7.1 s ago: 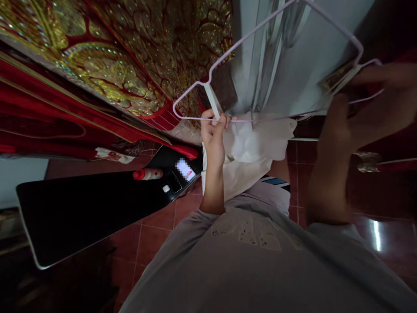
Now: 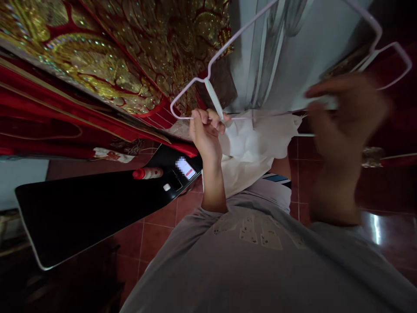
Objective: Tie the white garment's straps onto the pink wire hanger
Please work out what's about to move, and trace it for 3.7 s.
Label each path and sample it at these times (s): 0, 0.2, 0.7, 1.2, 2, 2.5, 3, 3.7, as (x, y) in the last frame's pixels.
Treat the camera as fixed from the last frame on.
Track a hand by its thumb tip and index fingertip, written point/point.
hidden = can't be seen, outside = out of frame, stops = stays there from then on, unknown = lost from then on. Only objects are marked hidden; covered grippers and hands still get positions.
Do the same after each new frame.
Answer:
pink wire hanger: (292, 63) (293, 62) (296, 62) (297, 59) (279, 62) (279, 62) (283, 61) (281, 59)
white strappy garment: (248, 150) (244, 148) (245, 153) (238, 152) (246, 151) (253, 152) (249, 155) (235, 156)
left hand: (191, 107)/(204, 124) (196, 112)/(209, 115) (228, 124)/(237, 127) (184, 114)/(178, 100) (213, 109)/(223, 121) (207, 105)/(223, 111) (214, 108)/(226, 120) (172, 124)/(158, 115)

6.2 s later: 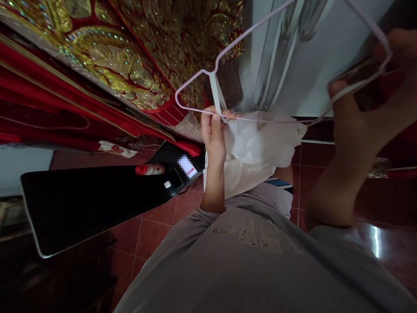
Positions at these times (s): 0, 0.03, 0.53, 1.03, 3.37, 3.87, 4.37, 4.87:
pink wire hanger: (295, 65) (294, 65) (301, 70) (303, 67) (290, 63) (288, 63) (288, 64) (301, 63)
white strappy garment: (251, 152) (251, 152) (248, 151) (245, 155) (258, 154) (248, 155) (243, 157) (244, 154)
left hand: (216, 115)/(220, 114) (216, 114)/(221, 113) (221, 115)/(227, 114) (218, 118)/(224, 122) (225, 110)/(232, 123) (229, 121)/(233, 117) (194, 121)/(179, 116) (215, 97)/(204, 84)
right hand: (330, 90)/(388, 34) (332, 94)/(384, 45) (267, 131)/(265, 122) (282, 126)/(276, 120) (369, 115)/(378, 83) (275, 134)/(295, 99) (278, 134)/(287, 107) (283, 135)/(288, 118)

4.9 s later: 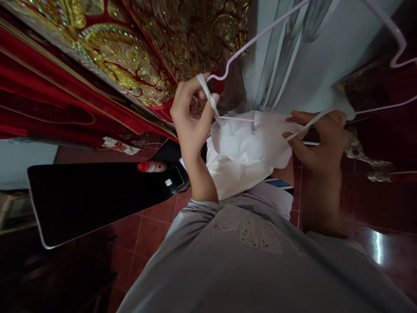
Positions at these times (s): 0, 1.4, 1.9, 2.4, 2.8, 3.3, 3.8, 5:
pink wire hanger: (305, 63) (294, 66) (296, 64) (295, 66) (301, 64) (307, 61) (302, 61) (308, 62)
white strappy garment: (246, 152) (249, 150) (255, 149) (252, 150) (248, 149) (245, 150) (246, 152) (258, 152)
left hand: (219, 95)/(209, 82) (233, 101)/(227, 99) (229, 101)/(223, 101) (234, 105)/(227, 103) (234, 116)/(233, 113) (202, 82)/(223, 74) (211, 105)/(215, 99) (239, 100)/(244, 119)
right hand: (285, 134)/(290, 118) (341, 137)/(368, 112) unknown

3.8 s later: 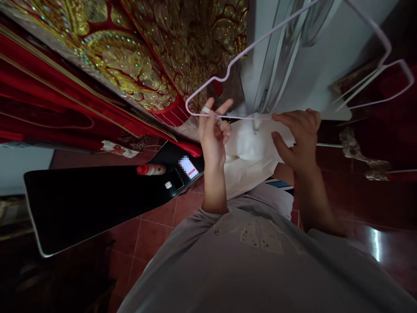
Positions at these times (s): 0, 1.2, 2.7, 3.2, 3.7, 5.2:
pink wire hanger: (301, 65) (307, 67) (301, 64) (301, 65) (306, 66) (315, 62)
white strappy garment: (248, 155) (259, 154) (262, 155) (254, 154) (245, 157) (249, 152)
left hand: (212, 108)/(216, 102) (240, 103)/(245, 121) (241, 105)/(246, 122) (238, 117)/(242, 115) (197, 122)/(190, 114) (216, 82)/(204, 82)
right hand: (273, 134)/(270, 119) (364, 120)/(369, 108) (402, 136)/(409, 112) (300, 123)/(301, 110) (306, 120)/(307, 109) (302, 123)/(299, 117)

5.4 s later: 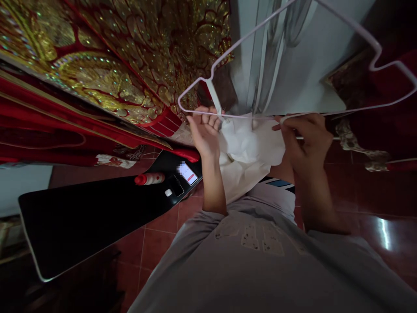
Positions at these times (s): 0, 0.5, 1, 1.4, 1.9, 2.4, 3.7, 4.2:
pink wire hanger: (298, 65) (292, 66) (296, 69) (294, 73) (287, 68) (284, 71) (280, 74) (278, 70)
white strappy garment: (246, 155) (257, 151) (250, 156) (244, 157) (242, 161) (235, 158) (250, 159) (257, 158)
left hand: (184, 111)/(207, 112) (198, 110)/(212, 121) (204, 111)/(216, 125) (205, 117)/(214, 122) (229, 135)/(238, 131) (178, 115)/(175, 104) (213, 110)/(223, 129) (212, 109)/(218, 126)
right hand: (285, 129)/(275, 127) (391, 97)/outside (364, 81)/outside (266, 132)/(259, 126) (266, 127)/(258, 124) (263, 132)/(256, 121) (300, 122)/(301, 126) (362, 116)/outside

